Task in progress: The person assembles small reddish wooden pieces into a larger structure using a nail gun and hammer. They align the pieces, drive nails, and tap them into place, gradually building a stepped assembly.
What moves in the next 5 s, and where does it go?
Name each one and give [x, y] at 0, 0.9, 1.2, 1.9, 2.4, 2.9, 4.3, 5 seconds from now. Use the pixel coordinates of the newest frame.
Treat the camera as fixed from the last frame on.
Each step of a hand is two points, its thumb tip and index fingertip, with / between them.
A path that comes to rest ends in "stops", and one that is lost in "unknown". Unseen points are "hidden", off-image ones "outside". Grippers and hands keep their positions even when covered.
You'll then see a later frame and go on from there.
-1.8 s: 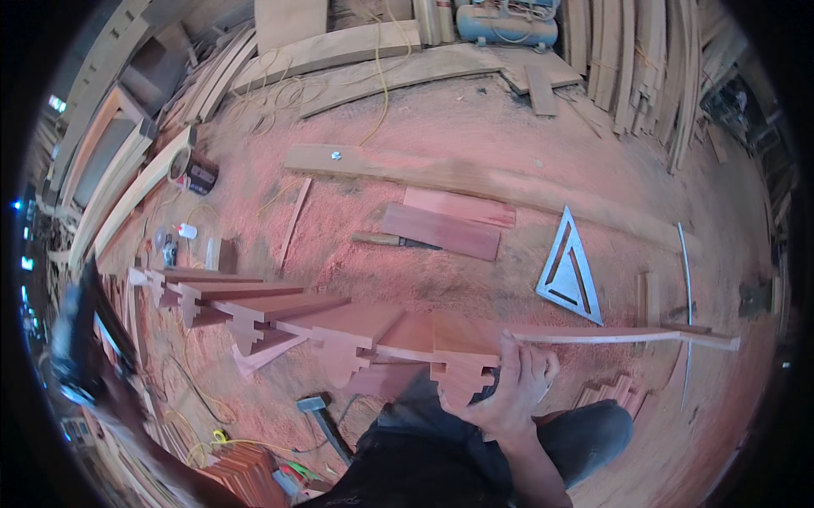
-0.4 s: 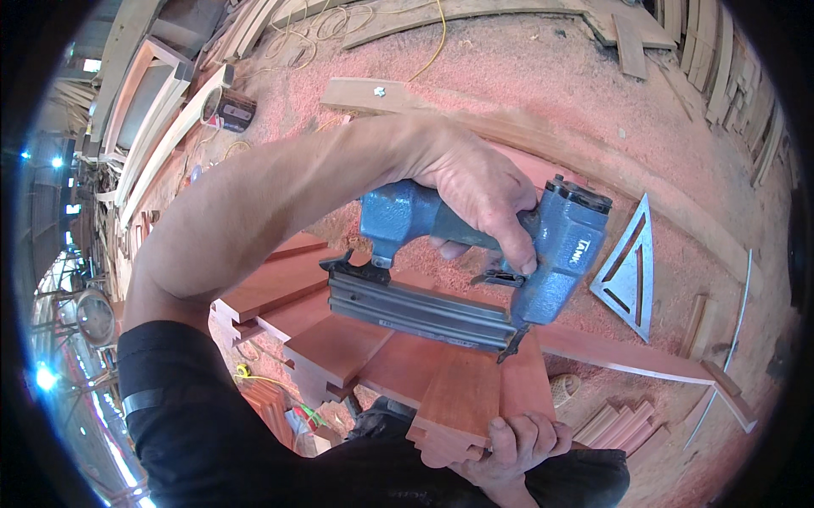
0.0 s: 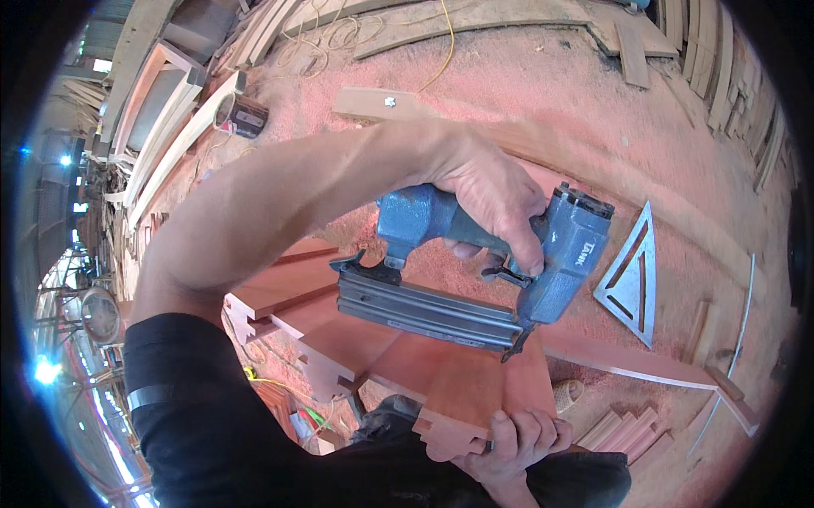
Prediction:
blue pneumatic nail gun: [481, 254] [493, 261] [476, 257] [408, 242] [262, 373] [329, 366] [327, 397] [327, 397]
metal triangle square: [632, 283] [632, 283] [632, 283] [632, 283] [632, 283] [632, 283] [622, 246] [588, 293]
left hand: [540, 286]/[493, 268] [544, 297]/[483, 273] [542, 289]/[486, 269] [342, 235]/[346, 166] [262, 377]/[257, 357] [338, 380]/[325, 366] [540, 330]/[479, 297] [566, 344]/[511, 302]
right hand: [459, 439]/[490, 414] [456, 437]/[474, 418] [457, 437]/[480, 414] [459, 412]/[519, 381] [518, 378]/[535, 355] [531, 373]/[534, 341] [641, 273]/[642, 264] [617, 346]/[621, 335]

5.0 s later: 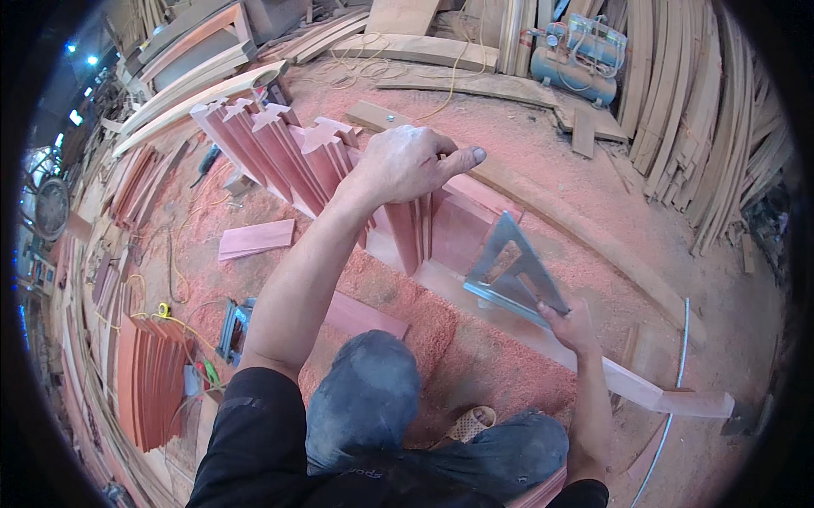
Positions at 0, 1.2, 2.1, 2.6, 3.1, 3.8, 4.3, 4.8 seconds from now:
blue pneumatic nail gun: [235, 330] [235, 330] [235, 330] [235, 330] [249, 316] [273, 269] stops
black-handled hammer: [261, 353] [261, 353] [261, 353] [261, 353] [261, 353] [262, 325] [267, 335] [601, 248]
metal triangle square: [513, 273] [549, 281] [576, 276] [561, 270] [558, 291] stops
left hand: [482, 158]/[447, 164] [487, 162]/[459, 168] [499, 155]/[476, 156] [299, 299]/[274, 284] [252, 335]/[237, 314] [277, 345]/[255, 336] [266, 336]/[266, 342] [524, 222]/[548, 181]
right hand: [541, 306]/[544, 301] [550, 326]/[557, 327] [585, 297]/[600, 284] [483, 245]/[495, 228] [457, 265]/[464, 249] [466, 271]/[478, 263] [441, 261]/[451, 251] [440, 259]/[448, 245]

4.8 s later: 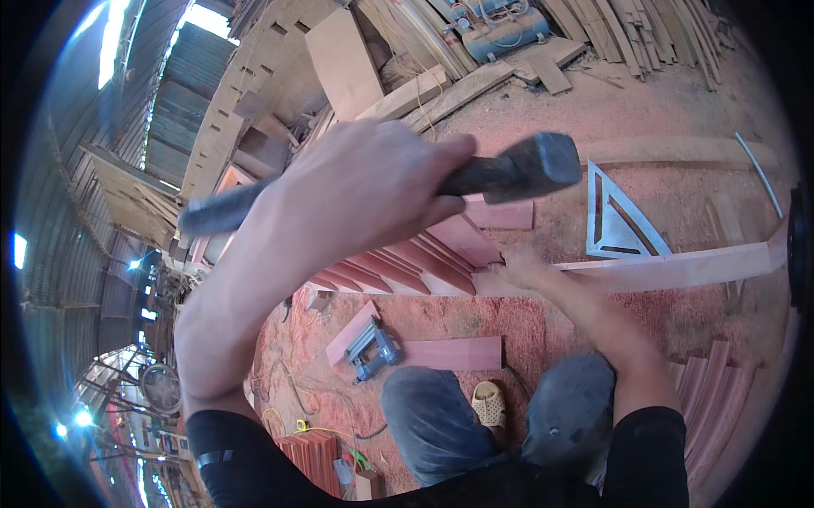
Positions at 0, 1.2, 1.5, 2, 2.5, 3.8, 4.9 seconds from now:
black-handled hammer: [473, 177] [398, 359] [421, 441] hidden hidden hidden hidden
reddish moulded wooden slat: hidden hidden hidden hidden [677, 417] hidden [548, 208]
left hand: [445, 202]/[448, 158] [408, 381]/[398, 355] [431, 441]/[434, 435] [398, 224]/[378, 190] [402, 203]/[396, 196] [436, 202]/[426, 197] [446, 189]/[441, 195]
right hand: [493, 267]/[495, 251] [494, 265]/[494, 249] [500, 258]/[502, 244] [508, 276]/[510, 267] [676, 402]/[699, 400] [677, 408]/[702, 403] [530, 254]/[550, 206]

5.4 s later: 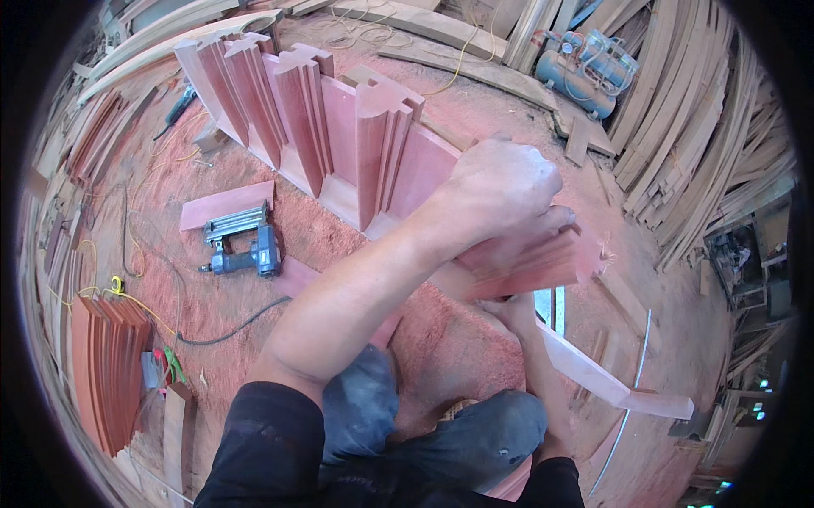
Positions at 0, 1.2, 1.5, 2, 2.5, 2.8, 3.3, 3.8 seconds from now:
left hand: [565, 218]/[529, 195] [545, 235]/[565, 203] [531, 236]/[553, 205] [535, 239]/[553, 204] [552, 236]/[556, 214] [546, 235]/[554, 213] [531, 236]/[553, 200] [546, 236]/[554, 210]
right hand: [476, 304]/[491, 275] [467, 302]/[484, 281] [490, 311]/[502, 287] [510, 318]/[520, 302] [485, 302]/[491, 293] [486, 303]/[490, 292] [535, 296]/[556, 249] [468, 297]/[500, 268]

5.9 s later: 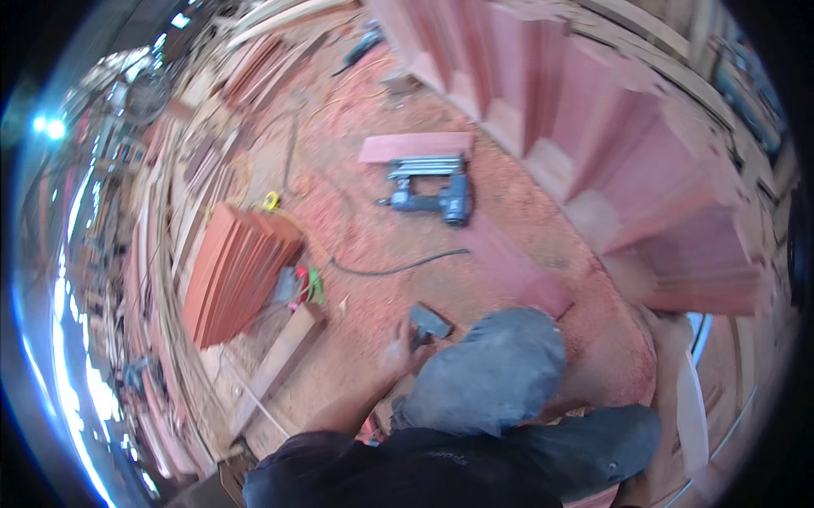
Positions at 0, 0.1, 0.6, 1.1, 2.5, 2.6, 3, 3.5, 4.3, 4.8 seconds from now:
blue pneumatic nail gun: [430, 190] [430, 190] [430, 190] [435, 185] [753, 75] [753, 114] [706, 172] [680, 198] [676, 201] [687, 194]
black-handled hammer: [424, 330] [424, 326] [423, 330] [448, 317] stops
reddish moulded wooden slat: [706, 292] [709, 290] [710, 296] [705, 304] [631, 341] [627, 355] [613, 373] [614, 374] [612, 370] [610, 361]
left hand: [426, 344]/[406, 312] [430, 347]/[410, 316] [421, 335]/[409, 320] [416, 220]/[413, 183] [730, 85]/[717, 64] [739, 136]/[724, 113] [711, 212]/[691, 205] [684, 232]/[673, 233] [682, 234]/[664, 229] [691, 231]/[676, 224]
right hand: [638, 309]/[656, 312] [647, 306]/[666, 312] [639, 305]/[658, 296] [637, 306]/[651, 297] [620, 321]/[628, 315] [619, 325]/[625, 322] [626, 334]/[628, 336] [626, 335]/[631, 338] [626, 330]/[633, 335] [623, 327]/[630, 333]

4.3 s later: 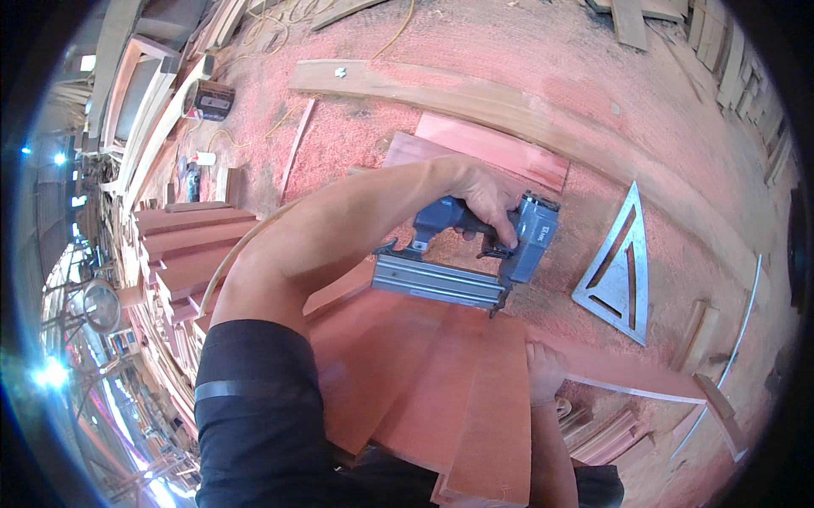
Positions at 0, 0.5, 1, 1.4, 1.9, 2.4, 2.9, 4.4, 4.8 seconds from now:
blue pneumatic nail gun: [468, 246] [469, 240] [116, 143] [229, 326] [349, 352] [345, 442] stops
metal triangle square: [618, 273] [618, 273] [618, 273] [618, 273] [618, 273] [618, 273] [618, 273] [635, 333] [613, 332]
reddish moulded wooden slat: [493, 413] [491, 403] [510, 359] [531, 336] [527, 331] [533, 397] [490, 433] stops
left hand: [516, 253]/[497, 245] [523, 253]/[502, 244] [125, 221]/[121, 156] [234, 341]/[226, 329] [365, 361]/[355, 344] [507, 462]/[539, 442] [427, 385]/[395, 331] [461, 368]/[420, 323] [470, 388]/[425, 348]
right hand: [512, 353]/[525, 351] [508, 351]/[523, 349] [510, 332]/[526, 313] [507, 321]/[523, 308] [497, 324]/[521, 308] [491, 331]/[521, 308] [490, 340]/[519, 312] [640, 356]/[643, 357] [616, 356]/[626, 347]

